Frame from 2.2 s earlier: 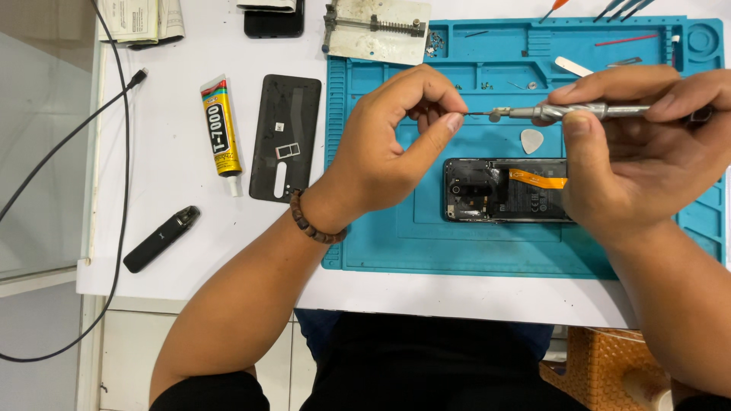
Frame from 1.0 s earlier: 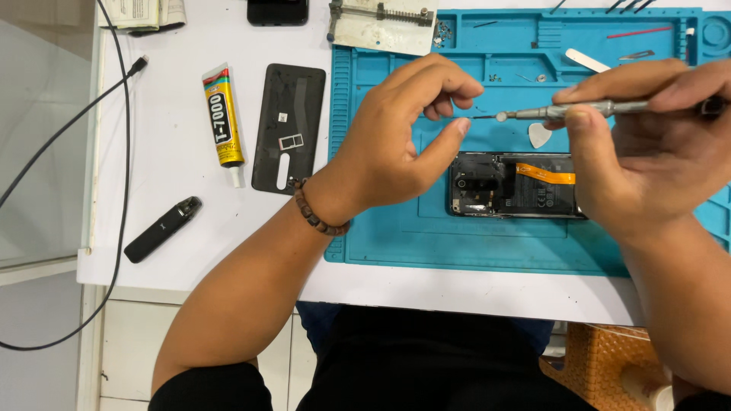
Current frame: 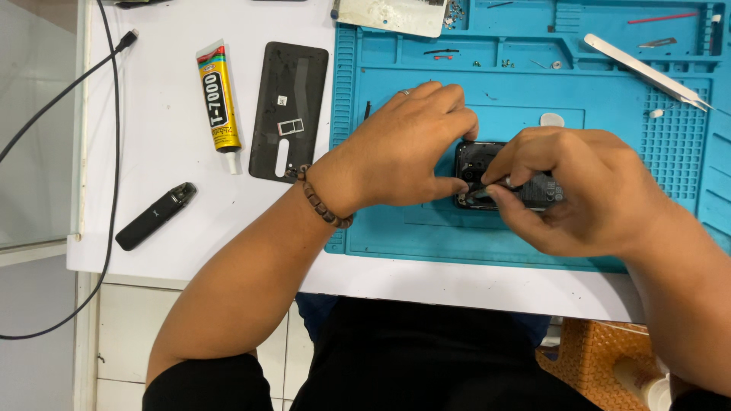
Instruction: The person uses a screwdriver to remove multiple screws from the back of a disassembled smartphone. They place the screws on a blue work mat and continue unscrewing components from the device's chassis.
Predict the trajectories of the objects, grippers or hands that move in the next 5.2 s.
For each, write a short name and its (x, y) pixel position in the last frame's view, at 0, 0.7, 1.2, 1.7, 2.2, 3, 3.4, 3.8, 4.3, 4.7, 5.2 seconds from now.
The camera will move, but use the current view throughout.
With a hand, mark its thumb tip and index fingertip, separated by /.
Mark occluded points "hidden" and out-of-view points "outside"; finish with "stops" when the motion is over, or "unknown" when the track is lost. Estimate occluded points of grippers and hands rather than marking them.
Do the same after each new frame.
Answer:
silver precision screwdriver: (500, 186) hidden hidden hidden hidden hidden hidden hidden hidden hidden (543, 182)
left hand: (467, 193)/(463, 150) (464, 191)/(460, 150) (464, 192)/(463, 149) (463, 191)/(464, 148) (459, 95)/(460, 81) (479, 66)/(471, 72) (480, 64)/(478, 66) (489, 56)/(481, 58) (501, 50)/(487, 66) (480, 101)/(490, 94) (478, 101)/(479, 55)
right hand: (495, 190)/(521, 175) (470, 211)/(520, 200) (492, 195)/(511, 200) (467, 205)/(516, 204) (486, 205)/(496, 209) (484, 201)/(511, 211) (478, 201)/(485, 210) (476, 205)/(483, 202) (479, 199)/(483, 211) (479, 202)/(488, 212) (497, 179)/(531, 170)

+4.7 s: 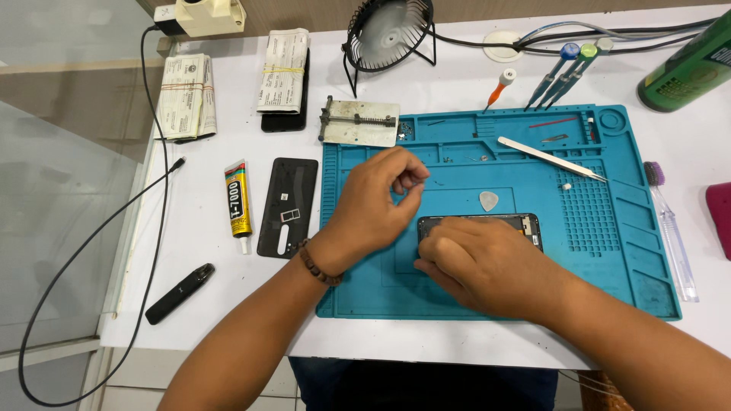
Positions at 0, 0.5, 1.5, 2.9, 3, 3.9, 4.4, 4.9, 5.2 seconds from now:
silver precision screwdriver: hidden (460, 238) (503, 178) (512, 241) (513, 241) (493, 242) (492, 247) (496, 245) (497, 251)
left hand: (419, 188)/(422, 184) (417, 188)/(411, 160) (421, 197)/(415, 173) (436, 215)/(429, 203) (435, 214)/(429, 202) (439, 217)/(433, 207) (441, 221)/(442, 195) (439, 223)/(440, 190) (438, 219)/(434, 183)
right hand: (424, 258)/(426, 263) (432, 239)/(449, 230) (487, 183)/(541, 168) (448, 226)/(496, 239) (448, 223)/(495, 239) (452, 226)/(479, 237) (455, 226)/(476, 246) (458, 224)/(482, 246) (454, 226)/(483, 250)

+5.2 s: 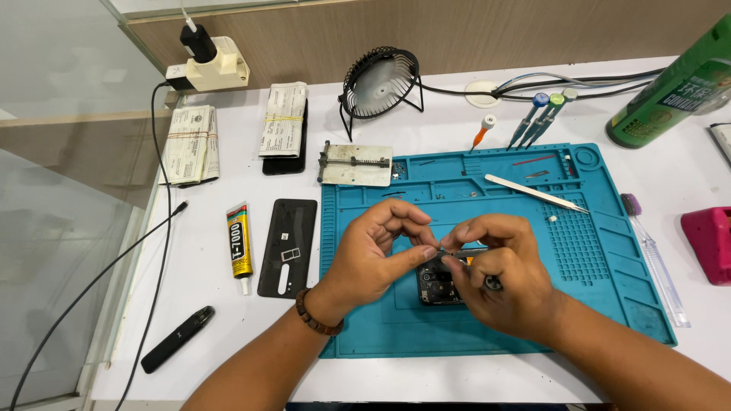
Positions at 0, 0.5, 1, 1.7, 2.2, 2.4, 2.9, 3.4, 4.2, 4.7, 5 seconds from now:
silver precision screwdriver: (492, 281) (500, 280) (497, 286) (483, 282) (478, 282) (478, 283) (478, 281) (508, 251) (504, 271) (498, 274) (491, 275)
left hand: (435, 252)/(429, 218) (435, 255)/(426, 216) (436, 258)/(427, 228) (436, 263)/(426, 233) (438, 264)/(434, 231) (439, 264)/(435, 229) (438, 262)/(437, 231) (420, 237)/(409, 208) (433, 250)/(421, 229) (435, 253)/(424, 232) (437, 254)/(424, 236)
right hand: (450, 259)/(479, 281) (452, 255)/(486, 276) (450, 257)/(479, 277) (451, 259)/(470, 282) (453, 259)/(467, 285) (453, 260)/(468, 286) (458, 258)/(469, 286) (475, 229)/(498, 256) (449, 259)/(490, 269) (448, 259)/(484, 268) (448, 261)/(477, 269)

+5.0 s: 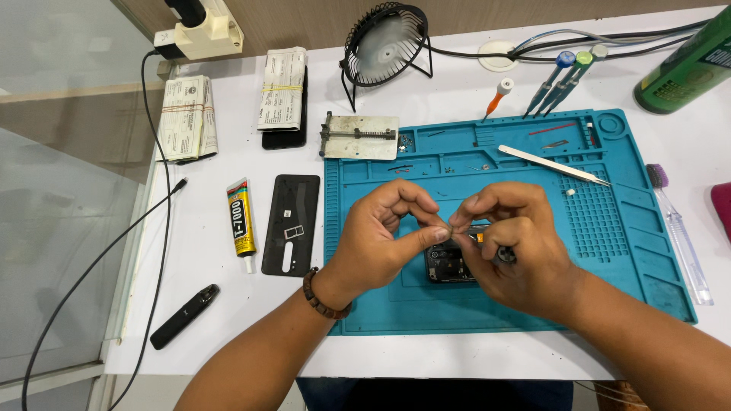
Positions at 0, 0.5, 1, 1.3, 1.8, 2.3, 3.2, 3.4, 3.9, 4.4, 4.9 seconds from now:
silver precision screwdriver: (505, 253) (502, 249) (516, 198) (515, 182) (514, 176) (488, 180) (507, 178) (505, 179) (507, 184) (503, 197) (496, 206)
left hand: (447, 231)/(433, 212) (448, 231)/(438, 212) (430, 214)/(424, 193) (421, 204)/(418, 187) (424, 205)/(421, 188) (427, 208)/(421, 185) (421, 199)/(412, 186) (421, 202)/(412, 188) (421, 202)/(411, 188) (419, 202)/(410, 188) (416, 199)/(405, 190)
right hand: (459, 239)/(491, 248) (461, 236)/(490, 247) (484, 196)/(504, 192) (491, 177)/(506, 174) (498, 177)/(507, 176) (467, 183)/(482, 174) (498, 179)/(544, 164) (497, 180)/(541, 167) (497, 183)/(545, 173) (489, 207)/(544, 196) (484, 215)/(537, 210)

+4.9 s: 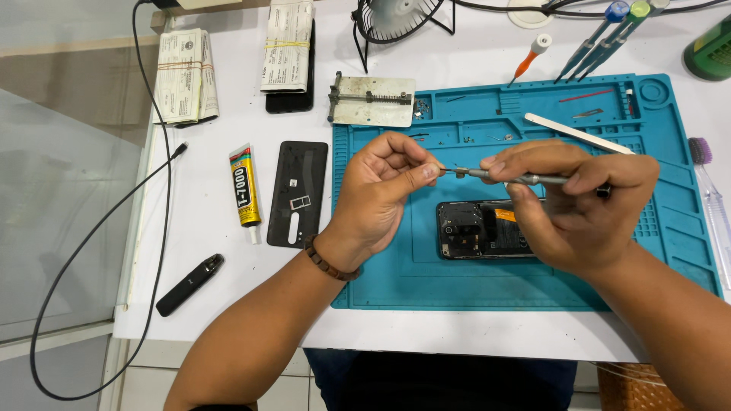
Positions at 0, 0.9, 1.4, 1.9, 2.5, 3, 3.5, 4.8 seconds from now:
silver precision screwdriver: (530, 179) (540, 164) (505, 185) (500, 185) (499, 187) (497, 190) (494, 192) hidden
left hand: (435, 170)/(423, 159) (448, 178)/(440, 161) (449, 235)/(451, 199) (449, 241)/(449, 202) (450, 240)/(450, 203) (448, 239)/(449, 205) (447, 238)/(455, 209) (445, 236)/(450, 204)
right hand: (514, 189)/(580, 186) (522, 164)/(585, 154) (484, 189)/(496, 170) (477, 196)/(491, 168) (475, 198)/(489, 170) (477, 198)/(489, 172) (475, 202)/(477, 197) (465, 207)/(483, 215)

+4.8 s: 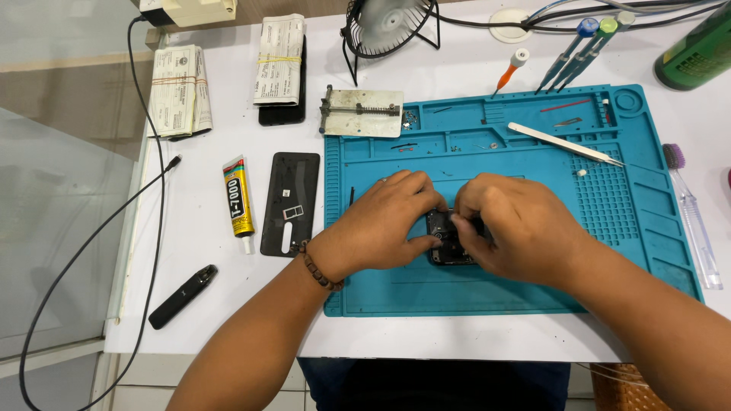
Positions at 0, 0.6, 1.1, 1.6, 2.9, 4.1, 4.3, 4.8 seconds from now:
silver precision screwdriver: hidden hidden hidden hidden (522, 166) (515, 190) (475, 223) (470, 221)
left hand: (434, 242)/(438, 211) (431, 219)/(436, 190) (423, 159)/(424, 145) (432, 140)/(431, 143) (425, 187)/(422, 162) (423, 182)/(421, 154) (422, 208)/(425, 190) (432, 237)/(433, 213)
right hand: (452, 213)/(470, 220) (459, 219)/(470, 217) (448, 216)/(482, 201) (457, 211)/(467, 207) (511, 171)/(571, 156) (493, 188)/(540, 175) (462, 228)/(478, 219) (454, 227)/(463, 212)

